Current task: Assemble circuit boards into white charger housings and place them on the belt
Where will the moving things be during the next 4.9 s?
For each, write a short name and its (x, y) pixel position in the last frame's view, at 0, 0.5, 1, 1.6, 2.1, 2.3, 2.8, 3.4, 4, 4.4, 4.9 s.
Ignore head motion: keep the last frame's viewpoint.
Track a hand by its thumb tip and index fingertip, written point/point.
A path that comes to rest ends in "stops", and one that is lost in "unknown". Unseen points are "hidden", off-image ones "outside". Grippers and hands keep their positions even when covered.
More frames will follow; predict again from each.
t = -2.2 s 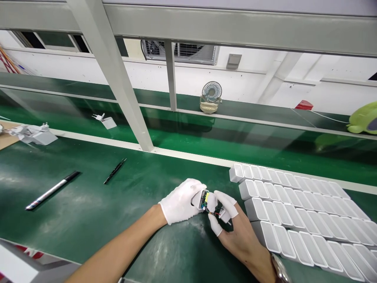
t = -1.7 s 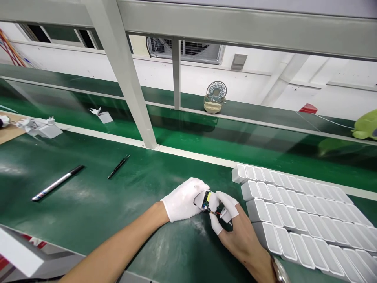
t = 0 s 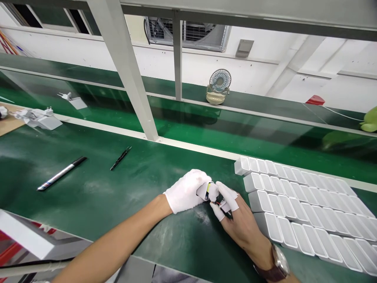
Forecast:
white charger housing: (203, 191) (203, 194) (206, 190) (207, 189) (207, 190) (206, 190) (205, 186) (204, 191) (211, 185) (205, 190) (207, 188)
circuit board with wired white plug cap: (214, 195) (218, 198) (204, 192) (204, 181) (204, 181) (204, 181) (208, 174) (195, 190) (201, 189) (195, 186) (209, 179)
left hand: (204, 195)/(208, 195) (207, 212)/(213, 182) (208, 197)/(210, 183) (207, 187)/(209, 184) (209, 188)/(210, 183) (207, 190)/(209, 184) (190, 166)/(196, 157) (201, 176)/(205, 169) (183, 162)/(197, 161) (188, 165)/(199, 161) (210, 203)/(213, 174)
right hand: (218, 207)/(220, 186) (224, 209)/(223, 188) (222, 204)/(218, 189) (219, 204)/(213, 189) (218, 202)/(210, 188) (213, 202)/(209, 186) (212, 200)/(207, 189) (205, 200)/(203, 186) (209, 198)/(205, 185) (205, 198)/(200, 187) (214, 186)/(205, 183)

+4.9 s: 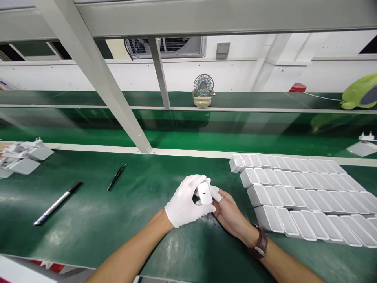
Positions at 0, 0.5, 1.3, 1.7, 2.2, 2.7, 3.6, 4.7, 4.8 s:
circuit board with wired white plug cap: (205, 184) (205, 185) (208, 182) (201, 188) (201, 188) (202, 191) (201, 189) (198, 191) (198, 192)
left hand: (210, 208)/(207, 178) (210, 208)/(208, 179) (207, 198)/(206, 182) (211, 202)/(205, 188) unknown
right hand: (211, 189)/(202, 188) (210, 190)/(202, 191) (212, 199)/(216, 185) (211, 201)/(214, 188) (209, 203)/(209, 192) (208, 204)/(208, 197) (208, 205)/(205, 191) (207, 207)/(203, 195) (207, 207)/(203, 195)

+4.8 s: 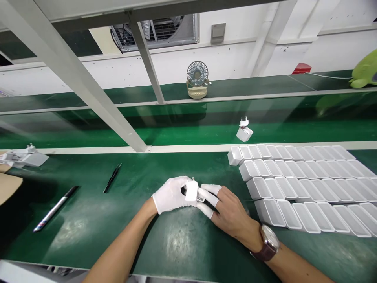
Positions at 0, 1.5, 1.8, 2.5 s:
white charger housing: (196, 196) (187, 179) (179, 161) (154, 129)
circuit board with wired white plug cap: (192, 191) (178, 177) (174, 161) (148, 127)
left hand: (201, 204)/(195, 192) (189, 185)/(186, 183) (183, 162)/(178, 159) (162, 142)/(153, 137)
right hand: (204, 205)/(198, 193) (192, 248)/(180, 239) unknown

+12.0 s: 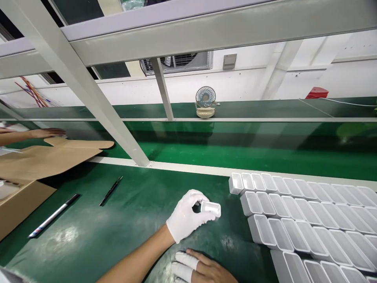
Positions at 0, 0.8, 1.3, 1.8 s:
left hand: (213, 218)/(209, 202) (202, 212)/(215, 215) (210, 217)/(211, 196) (215, 230)/(205, 189)
right hand: (186, 282)/(174, 273) outside/(177, 265) outside/(175, 268) (186, 280)/(172, 268)

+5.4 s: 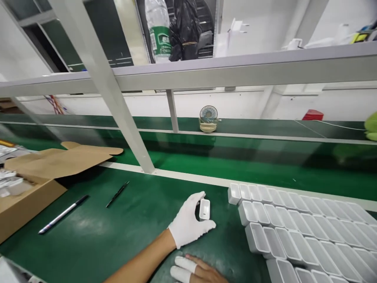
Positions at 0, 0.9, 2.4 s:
left hand: (210, 223)/(205, 194) (213, 244)/(209, 201) (212, 235)/(210, 202)
right hand: outside/(173, 279) outside/(177, 282) outside/(174, 270)

